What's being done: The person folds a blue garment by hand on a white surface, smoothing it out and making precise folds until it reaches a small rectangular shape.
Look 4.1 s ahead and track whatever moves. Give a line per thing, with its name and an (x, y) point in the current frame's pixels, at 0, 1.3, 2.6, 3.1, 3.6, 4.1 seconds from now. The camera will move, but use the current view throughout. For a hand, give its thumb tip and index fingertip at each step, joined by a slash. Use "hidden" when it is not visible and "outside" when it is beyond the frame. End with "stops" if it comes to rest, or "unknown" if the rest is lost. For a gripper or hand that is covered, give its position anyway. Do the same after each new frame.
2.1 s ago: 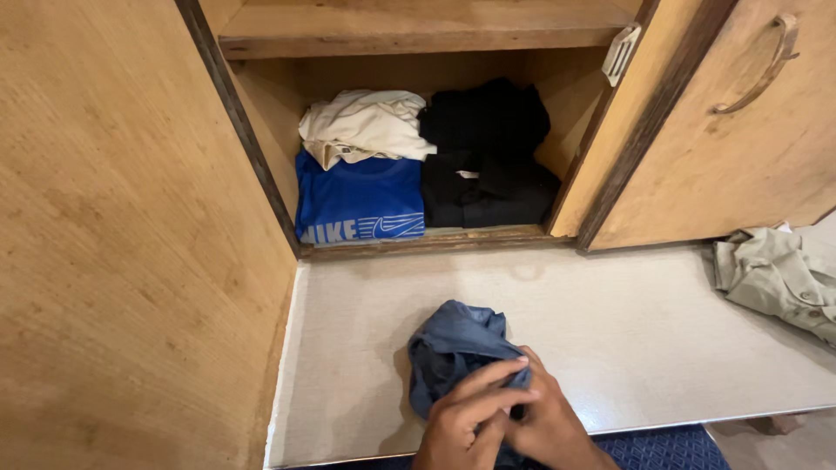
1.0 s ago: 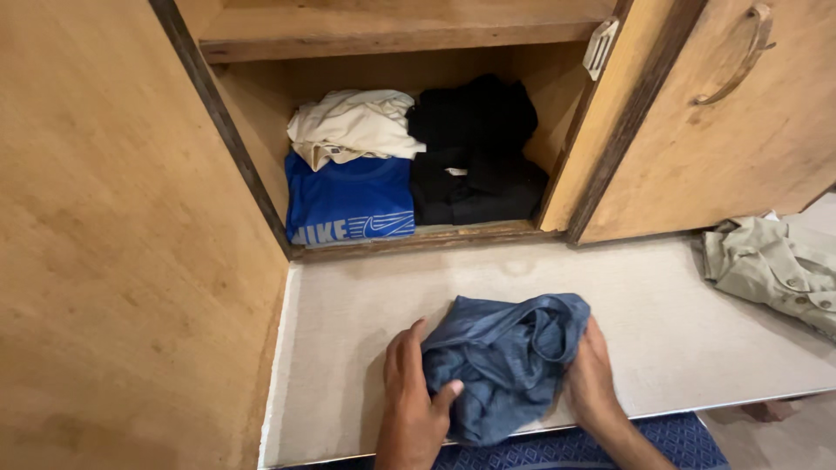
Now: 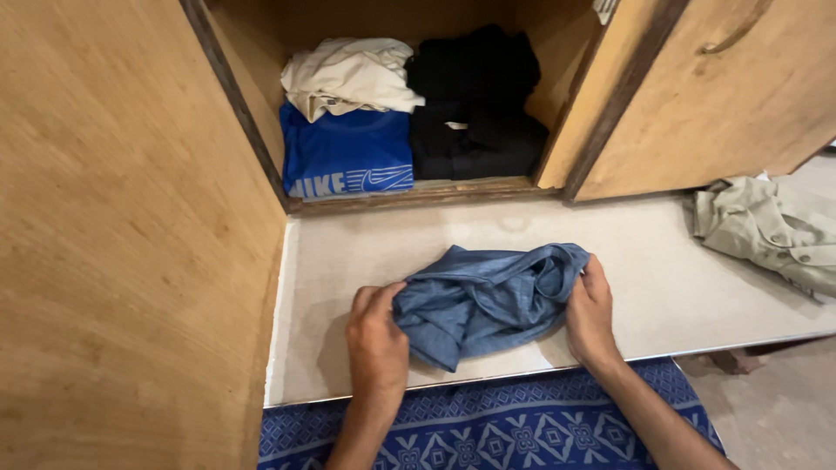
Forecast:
blue-gray T-shirt: (486, 303) (468, 307) (477, 283) (448, 279) (462, 299) (478, 296)
left hand: (385, 314)/(399, 282) (446, 325)/(429, 276) (398, 293)/(383, 295) (316, 289)/(309, 278) (385, 307)/(360, 292) (332, 306)/(324, 301)
right hand: (571, 268)/(560, 257) (506, 306)/(501, 280) (517, 309)/(518, 293) (565, 299)/(565, 291) (545, 294)/(551, 249) (630, 273)/(614, 244)

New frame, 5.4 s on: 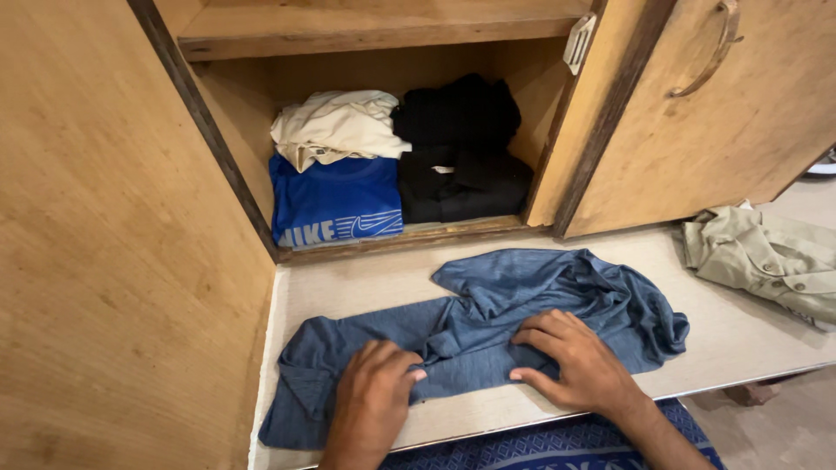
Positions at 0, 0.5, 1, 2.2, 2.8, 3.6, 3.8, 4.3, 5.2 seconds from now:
blue-gray T-shirt: (481, 337) (480, 346) (480, 351) (448, 360) (438, 366) (442, 363) (445, 358) (449, 352) (446, 347)
left hand: (423, 372)/(418, 361) (341, 330)/(335, 320) (311, 331)/(307, 330) (378, 372)/(360, 376) (372, 358)/(331, 328) (405, 360)/(380, 309) (390, 348)/(383, 325) (404, 365)/(383, 318) (404, 354)/(378, 316)
right hand: (514, 379)/(520, 343) (550, 390)/(550, 376) (572, 350)/(587, 323) (509, 353)/(516, 324) (518, 340)/(526, 294) (522, 337)/(534, 293) (548, 319)/(554, 283) (506, 365)/(520, 319) (509, 356)/(510, 316)

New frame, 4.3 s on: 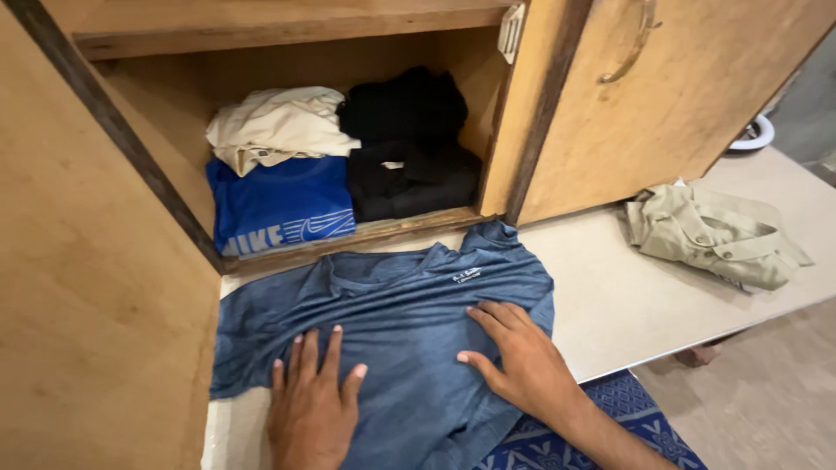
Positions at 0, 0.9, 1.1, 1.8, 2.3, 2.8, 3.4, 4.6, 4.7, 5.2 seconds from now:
blue-gray T-shirt: (405, 350) (402, 346) (407, 343) (407, 343) (402, 338) (397, 321) (385, 314) (409, 335) (409, 339) (438, 347)
left hand: (361, 369)/(335, 323) (360, 358)/(330, 322) (357, 365)/(339, 345) (337, 348)/(316, 324) (355, 351)/(327, 312) (371, 360)/(331, 321) (409, 392)/(407, 385) (342, 363)/(345, 335) (347, 367)/(321, 332) (340, 359)/(330, 371)
right hand: (462, 357)/(472, 308) (464, 347)/(463, 306) (490, 324)/(489, 297) (496, 311)/(490, 289) (463, 346)/(457, 302) (450, 375)/(451, 325) (462, 358)/(458, 341) (464, 391)/(441, 364) (470, 377)/(450, 353) (497, 328)/(498, 302)

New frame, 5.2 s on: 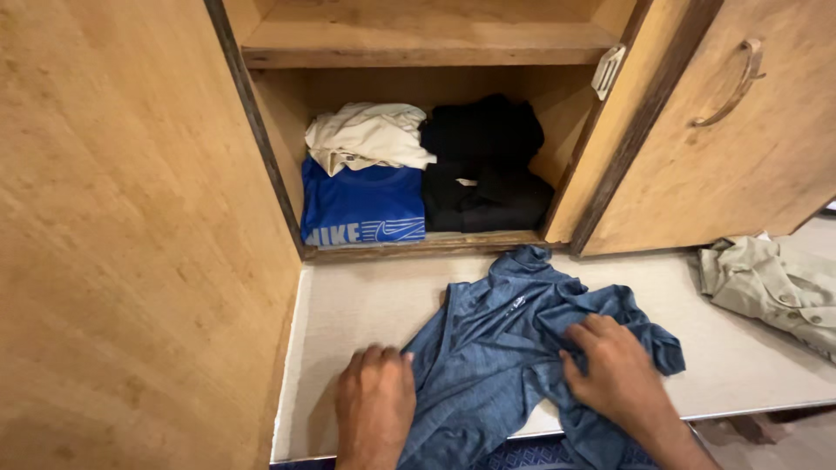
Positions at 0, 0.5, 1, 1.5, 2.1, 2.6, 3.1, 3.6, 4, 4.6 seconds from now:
blue-gray T-shirt: (503, 362) (492, 367) (485, 362) (473, 359) (477, 358) (479, 360) (472, 341) (480, 332) stops
left hand: (410, 356)/(398, 365) (384, 374)/(365, 379) (427, 361)/(406, 328) (388, 345)/(348, 317) (361, 340)/(341, 313) (401, 366)/(402, 349) (377, 359)/(384, 317) (422, 367)/(407, 326) (414, 372)/(409, 352) (414, 407)/(438, 400)
right hand: (563, 354)/(567, 329) (554, 348)/(577, 324) (535, 379)/(518, 336) (581, 358)/(570, 326) (592, 330)/(586, 298) (557, 359)/(544, 319) (554, 351)/(548, 311) (561, 346)/(555, 331) (546, 363)/(554, 324) (588, 367)/(571, 348)

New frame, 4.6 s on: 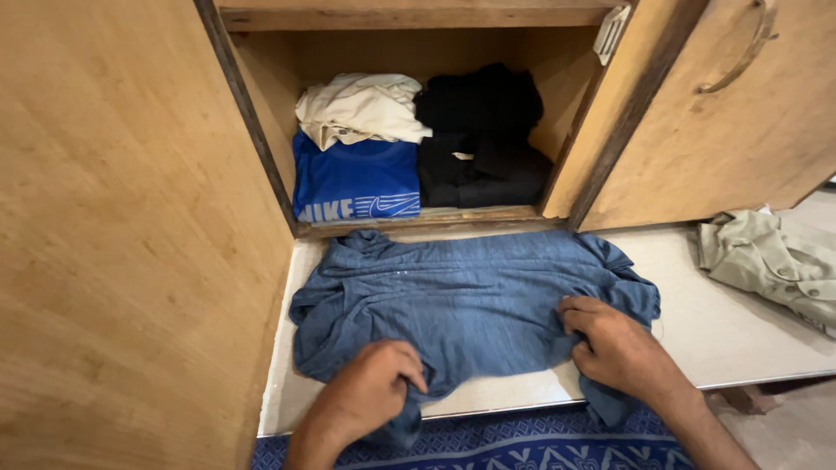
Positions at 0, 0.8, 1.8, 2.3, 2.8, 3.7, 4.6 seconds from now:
blue-gray T-shirt: (470, 311) (474, 340) (496, 366) (502, 353) (509, 353) (505, 315) (499, 302)
left hand: (406, 384)/(430, 377) (412, 388)/(416, 399) (402, 380)/(360, 345) (332, 306)/(329, 317) (326, 295)/(356, 306) (406, 414)/(400, 305) (319, 297)/(327, 299)
right hand: (582, 345)/(565, 325) (563, 402)/(556, 378) (575, 342)/(583, 305) (625, 284)/(632, 271) (628, 281)/(618, 279) (563, 322)/(568, 282) (582, 312)/(582, 314)

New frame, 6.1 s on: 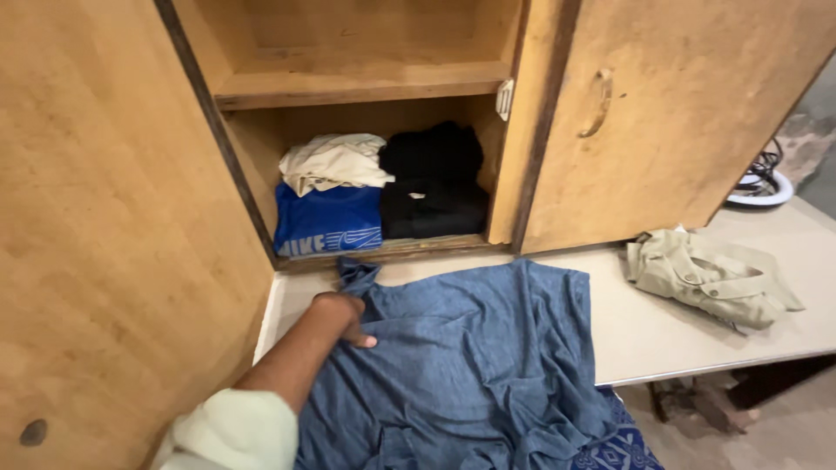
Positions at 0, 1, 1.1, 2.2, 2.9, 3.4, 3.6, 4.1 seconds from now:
blue-gray T-shirt: (457, 368) (436, 351) (436, 347) (445, 341) (446, 356) stops
left hand: (375, 345)/(355, 314) (348, 319)/(347, 292) (354, 313)/(337, 290) (316, 323)/(328, 261) (327, 317)/(329, 276) (318, 302)/(310, 282) (327, 303)/(307, 280) (297, 301)/(295, 276)
right hand: (418, 446)/(411, 435) (501, 288)/(509, 267) (504, 289)/(516, 261) (582, 274)/(562, 249) (542, 277)/(544, 269) (556, 272)/(562, 265) (558, 254)/(562, 250) (563, 274)/(563, 260)

